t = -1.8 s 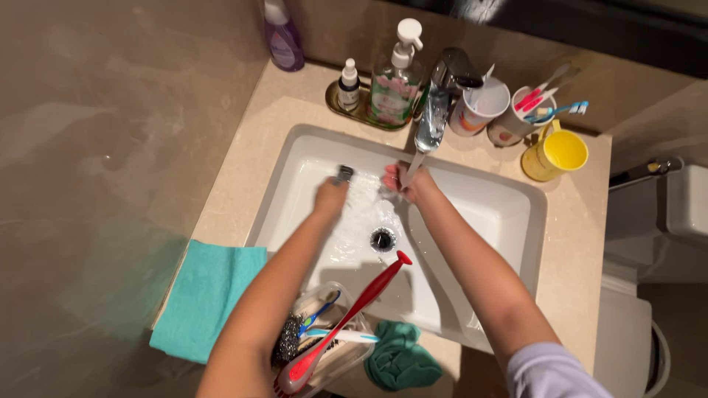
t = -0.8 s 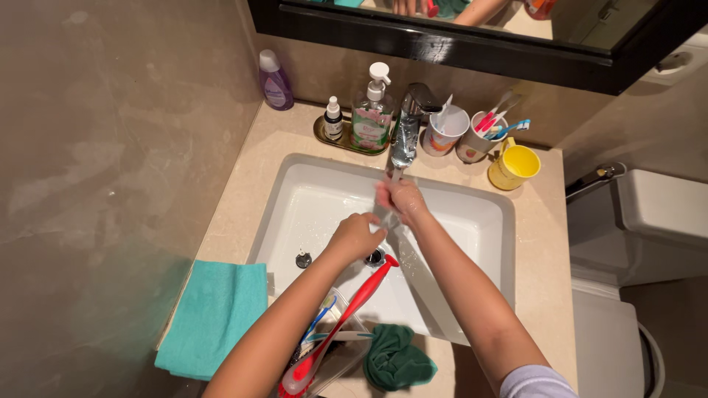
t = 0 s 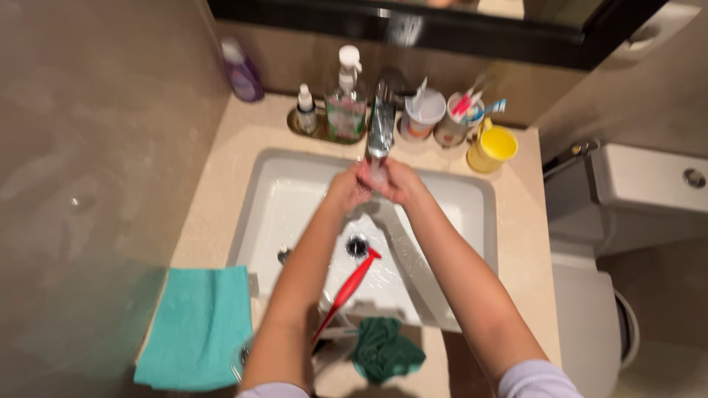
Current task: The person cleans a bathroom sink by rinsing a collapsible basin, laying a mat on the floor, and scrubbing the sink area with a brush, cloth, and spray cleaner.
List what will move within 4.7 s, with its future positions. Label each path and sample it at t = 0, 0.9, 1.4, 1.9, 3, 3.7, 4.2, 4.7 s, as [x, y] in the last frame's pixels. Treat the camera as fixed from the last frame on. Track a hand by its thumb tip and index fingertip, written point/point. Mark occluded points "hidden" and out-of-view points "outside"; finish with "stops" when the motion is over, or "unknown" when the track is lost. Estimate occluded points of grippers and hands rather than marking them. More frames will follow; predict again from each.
left hand: [360, 164]/[369, 169] [388, 174]/[392, 177] [303, 175]/[303, 177] [344, 181]/[348, 182] [339, 181]/[341, 183] [324, 218]/[318, 209] [325, 209]/[321, 197] [315, 228]/[311, 206]
right hand: [379, 158]/[369, 159] [453, 208]/[449, 204] [349, 157]/[338, 168] [373, 181]/[366, 190] [360, 190]/[350, 193] [389, 187]/[370, 181] [408, 130]/[392, 120] [398, 226]/[402, 200]

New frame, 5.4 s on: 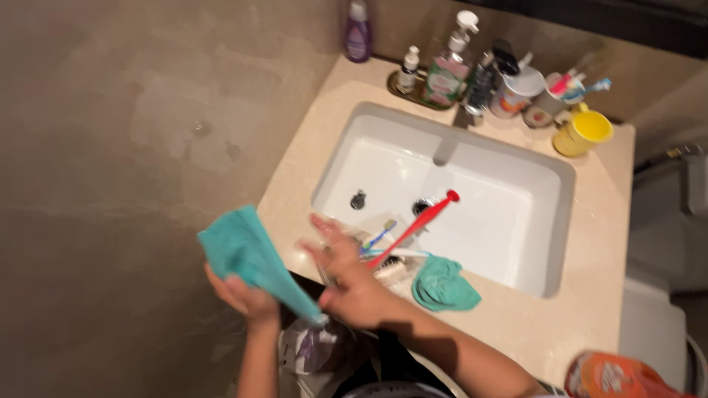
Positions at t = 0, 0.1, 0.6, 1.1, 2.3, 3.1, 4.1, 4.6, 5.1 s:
folded turquoise cloth: [249, 256] [287, 261] [551, 283] [475, 351] [620, 393] [571, 182] [488, 325] [454, 348] [454, 348]
crumpled green cloth: [444, 285] [444, 285] [492, 313] [497, 288] [398, 313] stops
orange spray bottle: [619, 379] [619, 379] [619, 379] [619, 379] outside [545, 295] [403, 323] [264, 255] [243, 255]
left hand: [244, 262]/[231, 246] [283, 297]/[273, 256] [485, 349]/[480, 291] [485, 304]/[474, 274] outside [531, 320]/[506, 295] [395, 342]/[353, 299] [267, 258]/[231, 242] [241, 255]/[212, 243]
right hand: [325, 287]/[309, 251] [316, 331]/[307, 283] [560, 322]/[575, 304] [438, 353]/[439, 346] outside [547, 181]/[558, 164] [465, 336]/[464, 318] [483, 208]/[477, 211] [449, 154]/[436, 159]

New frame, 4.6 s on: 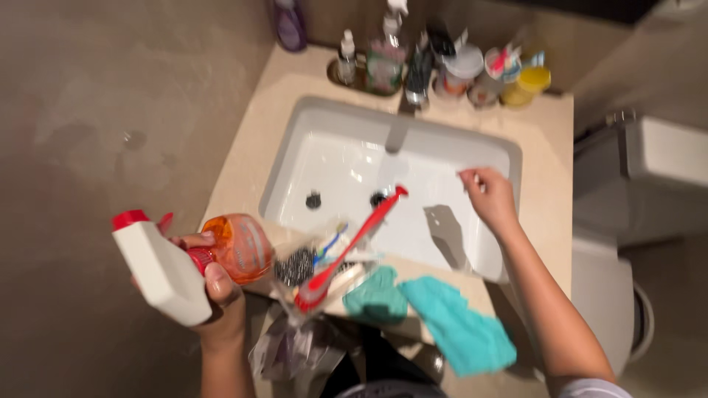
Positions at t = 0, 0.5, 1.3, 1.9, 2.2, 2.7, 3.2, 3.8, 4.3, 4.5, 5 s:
small metal drain stopper: [313, 200] [313, 200] [313, 200] [313, 200] [313, 200] [313, 200] [313, 200] [350, 206] [386, 203] stops
orange spray bottle: [208, 260] [193, 249] [203, 244] stops
left hand: [215, 260]/[168, 244] [194, 251]/[155, 241] [222, 308]/[176, 326] [395, 287]/[399, 271] [408, 290]/[413, 280] [407, 283]/[412, 274] [409, 280]/[410, 276] [391, 272]/[398, 270] [394, 283]/[400, 276] [400, 290]/[406, 283] [437, 326]/[439, 313]
right hand: [465, 170]/[458, 173] [425, 111]/[410, 118] [384, 132]/[372, 139] [383, 142]/[378, 154] [423, 236]/[437, 240] [365, 153]/[362, 162] [305, 224]/[300, 200] [356, 213]/[359, 198] [378, 162]/[380, 169] [423, 104]/[418, 108] [431, 133]/[426, 132]

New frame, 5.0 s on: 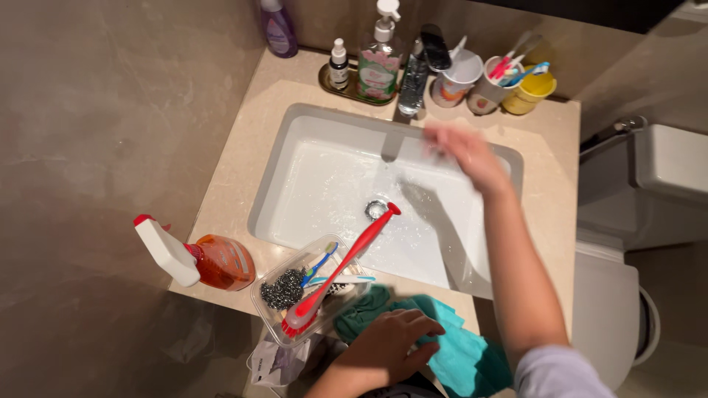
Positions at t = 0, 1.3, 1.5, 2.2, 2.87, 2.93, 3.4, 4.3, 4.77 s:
folded turquoise cloth: [459, 348] [468, 397] outside outside [526, 350] [524, 347] [566, 343] [213, 186] [187, 186]
orange spray bottle: [206, 260] [206, 260] [206, 260] [206, 260] [206, 260] [206, 260] [206, 260] [8, 138] [129, 163]
clear plastic tub of brushes: [310, 289] [310, 289] [310, 289] [310, 289] [351, 281] [351, 282] [372, 245] [370, 212] [370, 212]
left hand: [436, 349]/[438, 334] [430, 358]/[463, 360] [467, 385]/[494, 397] [484, 396]/[481, 378] [347, 324]/[305, 311] [352, 326]/[306, 315] [357, 298]/[299, 293] [83, 145]/[15, 96] [161, 169]/[139, 133]
right hand: [438, 138]/[434, 137] outside outside outside/[557, 371] [523, 368]/[519, 344] [535, 360]/[530, 340] [574, 359]/[569, 326] [217, 186]/[262, 166] [213, 249]/[213, 211]

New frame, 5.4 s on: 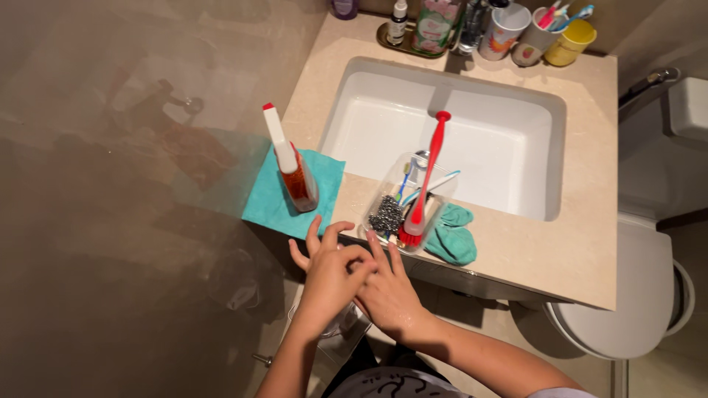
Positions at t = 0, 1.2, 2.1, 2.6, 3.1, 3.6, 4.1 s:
crumpled green cloth: [451, 234] [498, 249] [493, 239] stops
clear plastic tub of brushes: [407, 206] [384, 232] [367, 217] stops
left hand: [370, 268]/[365, 259] [349, 263]/[347, 264] [407, 315]/[388, 292] [315, 346]/[317, 332] [305, 325]/[297, 303] [315, 329]/[303, 318] [286, 323]/[303, 299]
right hand: [351, 298]/[340, 272] [426, 229]/[431, 217] [451, 258]/[444, 254] [321, 367]/[319, 364] [315, 316]/[306, 296] [325, 332]/[312, 314] [337, 341]/[328, 316]

